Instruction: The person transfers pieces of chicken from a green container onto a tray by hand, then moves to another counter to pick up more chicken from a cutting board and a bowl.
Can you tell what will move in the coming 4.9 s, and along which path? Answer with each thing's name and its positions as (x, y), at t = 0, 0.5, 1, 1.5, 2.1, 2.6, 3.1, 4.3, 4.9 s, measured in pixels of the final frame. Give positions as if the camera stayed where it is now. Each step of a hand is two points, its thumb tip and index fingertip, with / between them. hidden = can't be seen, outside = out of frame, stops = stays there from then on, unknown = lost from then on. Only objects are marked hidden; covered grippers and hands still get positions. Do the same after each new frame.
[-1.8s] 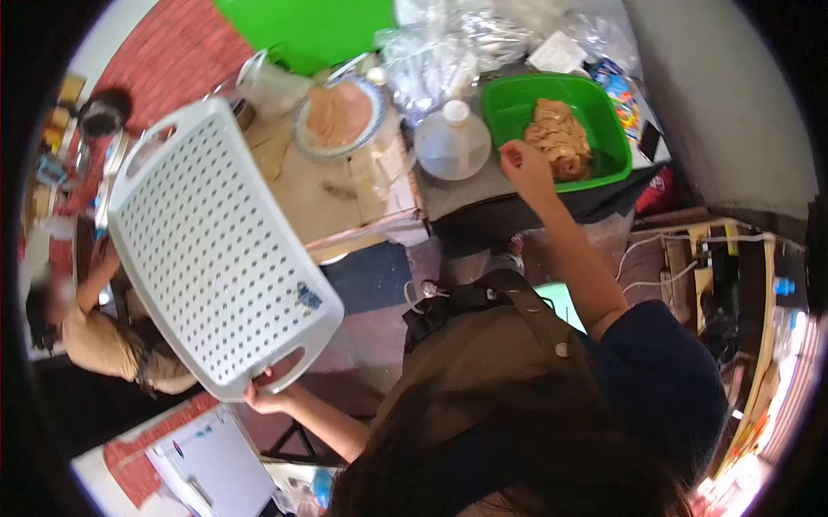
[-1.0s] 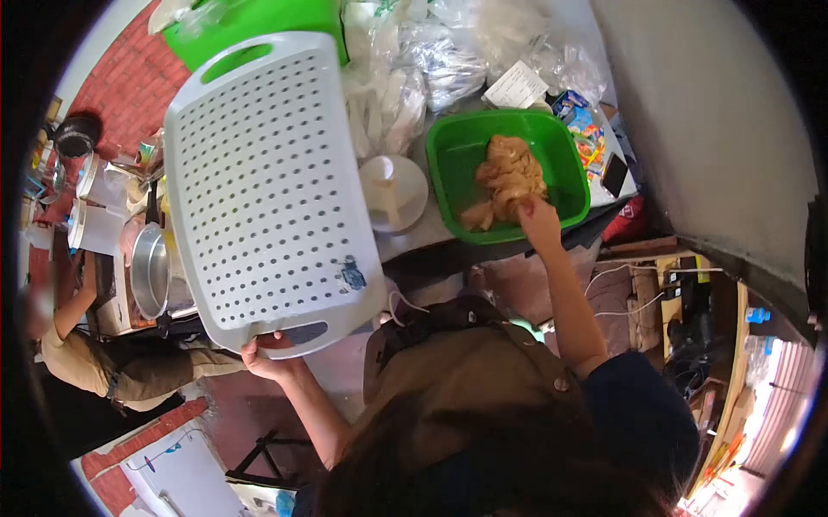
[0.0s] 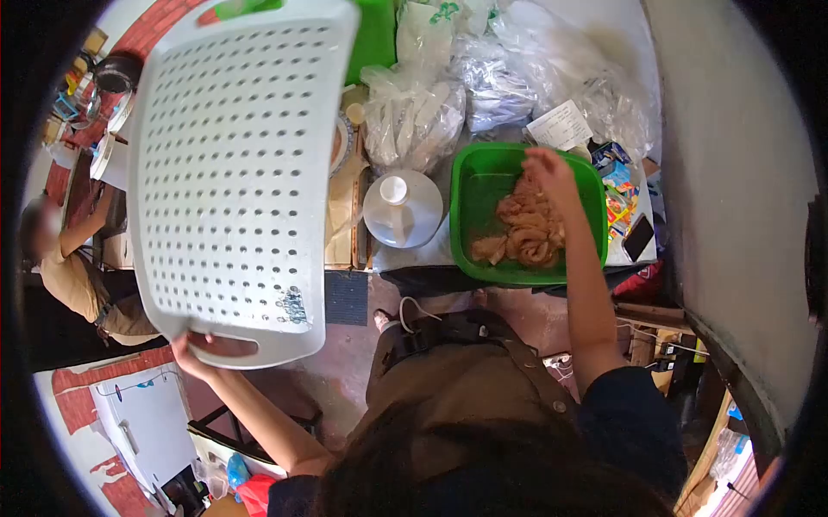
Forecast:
gray dotted tray: (235, 178) (389, 107) (446, 99) (433, 98) (343, 174) (263, 237) (287, 242) (374, 202) (386, 196)
left hand: (185, 332)/(182, 308) (237, 135)/(246, 132) (300, 86)/(321, 83) (307, 107)/(307, 88) (224, 281)/(237, 242) (244, 371)/(240, 332) (271, 380)/(261, 338) (320, 330)/(306, 278) (334, 334)/(317, 281)
right hand: (530, 162)/(528, 153) (569, 93)/(546, 90) (581, 139)/(567, 134) (556, 146)/(546, 141) (521, 109)/(494, 104) (537, 202)/(547, 193) (533, 227)/(524, 212) (542, 200)/(546, 192) (535, 190)/(544, 190)

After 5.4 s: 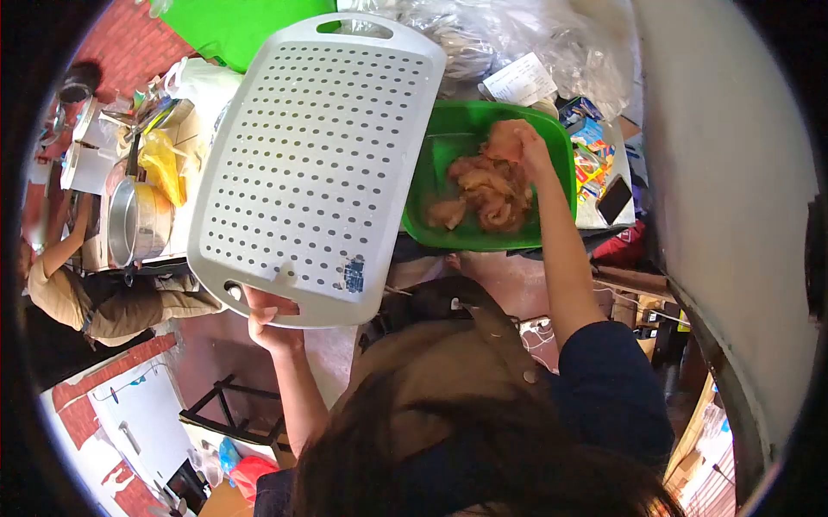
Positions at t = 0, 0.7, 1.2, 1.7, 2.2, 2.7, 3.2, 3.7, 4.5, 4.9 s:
gray dotted tray: (314, 168) (296, 175) (293, 177) (300, 173) (313, 172) (317, 167) (318, 170) (316, 170) (302, 174) (293, 175)
large pink chicken fillet: (507, 140) (499, 23) (297, 37) (351, 66) (353, 69) (355, 67) (358, 69) (358, 70) (350, 74) (344, 74)
small chicken slice: hidden hidden hidden hidden hidden (515, 177) (530, 176) (525, 159) (518, 110) (287, 43)
left hand: (268, 314)/(254, 257) (275, 311)/(252, 256) (280, 314)/(258, 259) (280, 313)/(261, 258) (282, 312)/(262, 259) (281, 312)/(269, 265) (280, 314)/(268, 262) (278, 312)/(263, 259) (274, 315)/(256, 257) (274, 315)/(256, 257)
right hand: (518, 129)/(510, 122) outside (307, 7)/(300, 9) (384, 70)/(390, 57) (513, 151)/(529, 140) (502, 180)/(513, 169) (527, 175)/(526, 166) (540, 148)/(528, 144) (523, 95)/(513, 84) (292, 26)/(287, 17)

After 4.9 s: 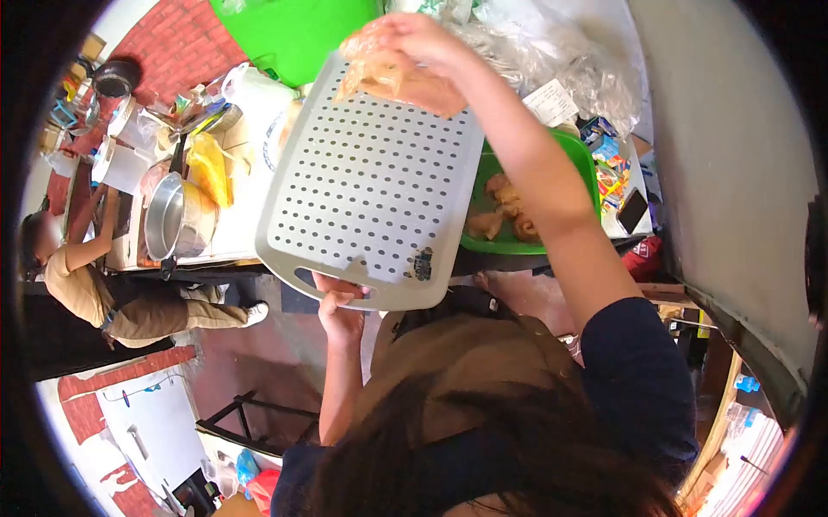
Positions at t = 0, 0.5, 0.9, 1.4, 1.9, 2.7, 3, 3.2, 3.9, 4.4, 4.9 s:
large pink chicken fillet: (420, 89) (441, 98) (445, 90) (445, 91) (449, 93) (447, 97) (438, 104) (443, 93) (451, 93) stops
small chicken slice: (369, 57) (396, 84) (396, 82) (397, 82) (400, 82) (391, 85) (403, 93) (410, 91) (416, 92) stops
small chicken strip: hidden hidden hidden (522, 174) (542, 176) (437, 56) (373, 79) (381, 79) (389, 79) (392, 79) (396, 80)
pale ragged chicken slice: hidden hidden hidden hidden hidden hidden hidden hidden (506, 197) (528, 187) (524, 198)
right hand: (376, 43)/(369, 34) (432, 82)/(425, 63) (518, 145)/(522, 148) (514, 179)/(518, 173) (539, 169)/(544, 171) (441, 27)/(440, 25) (390, 63)/(393, 58) (456, 73)/(453, 65) (507, 199)/(507, 187) (542, 175)/(534, 174) (531, 186)/(532, 184)

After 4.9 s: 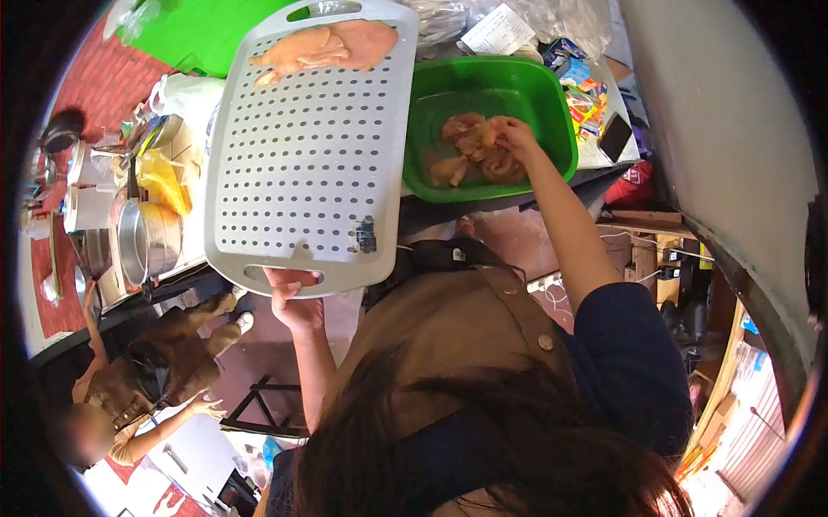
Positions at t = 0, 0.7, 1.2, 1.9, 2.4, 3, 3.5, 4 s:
pale ragged chicken slice: (486, 136) (454, 144) (460, 143) (466, 130) (467, 137) (477, 140) (488, 135) (493, 119)
right hand: (493, 122)/(493, 120) (464, 148)/(458, 134) (455, 149)/(453, 145) (479, 118)/(470, 118) (468, 133)/(464, 122) (481, 142)/(476, 132) (489, 125)/(486, 118) (501, 101)/(498, 99)

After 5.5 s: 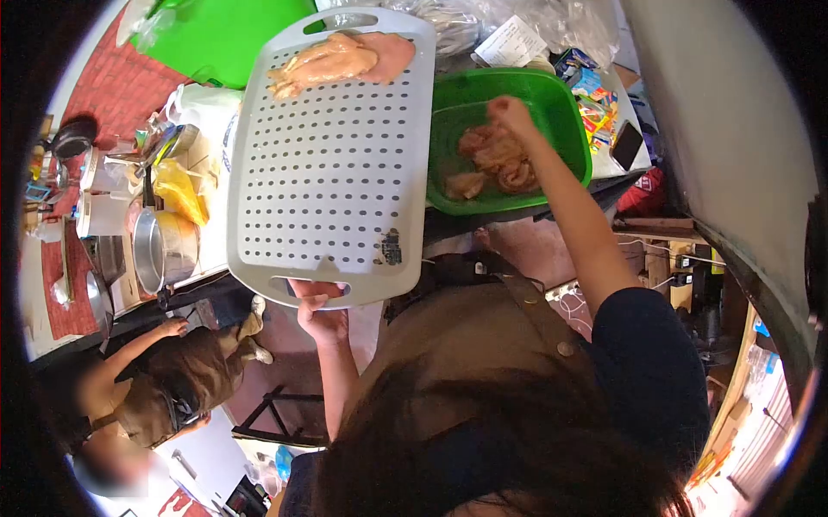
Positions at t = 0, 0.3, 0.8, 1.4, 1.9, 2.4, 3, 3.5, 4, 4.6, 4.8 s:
thin chicken slice: hidden hidden hidden hidden hidden (511, 143) (515, 141) (523, 93) (334, 6) (324, 63) (326, 61)
right hand: (488, 109)/(491, 105) (486, 134)/(489, 125) (497, 113)/(490, 113) (518, 134)/(525, 131) (491, 149)/(496, 140) (508, 149)/(510, 144) (526, 131)/(525, 125) (538, 85)/(540, 80) outside (461, 22)/(452, 17) (493, 90)/(495, 90)

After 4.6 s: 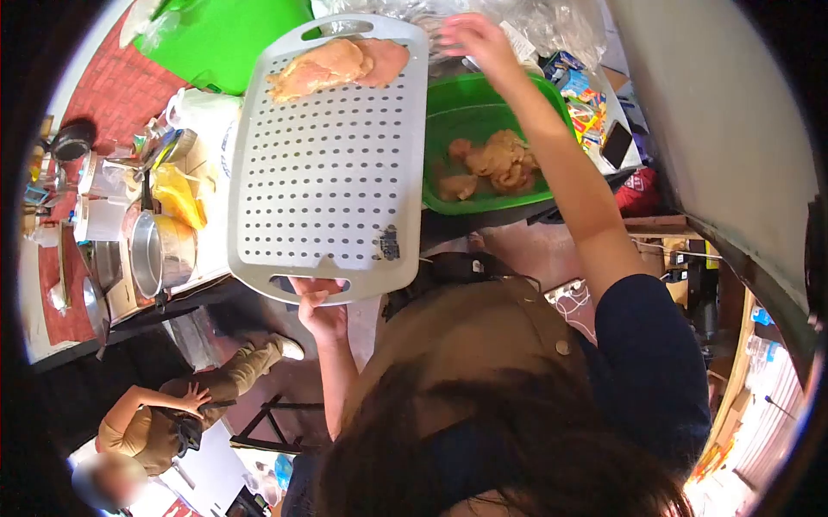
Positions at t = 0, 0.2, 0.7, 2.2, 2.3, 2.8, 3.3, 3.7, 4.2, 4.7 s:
large pink chicken fillet: (387, 61) (389, 61) (389, 61) (387, 61) (388, 61) (366, 68) (370, 60) stops
long tapered chicken piece: (459, 149) (459, 149) (452, 155) (477, 105) (474, 82) (381, 80) (390, 81) stops
small chicken chunk: (457, 186) (457, 186) (457, 186) (457, 186) (457, 186) (457, 186) (457, 186) (462, 185) (473, 174) (463, 163)
right hand: (453, 27)/(445, 23) (484, 93)/(486, 94) (450, 157)/(456, 143) (481, 90)/(474, 81) (479, 61)/(469, 52) (384, 50)/(372, 38) (455, 93)/(451, 91) (461, 184)/(456, 173) (469, 160)/(475, 162) (454, 150)/(463, 152)

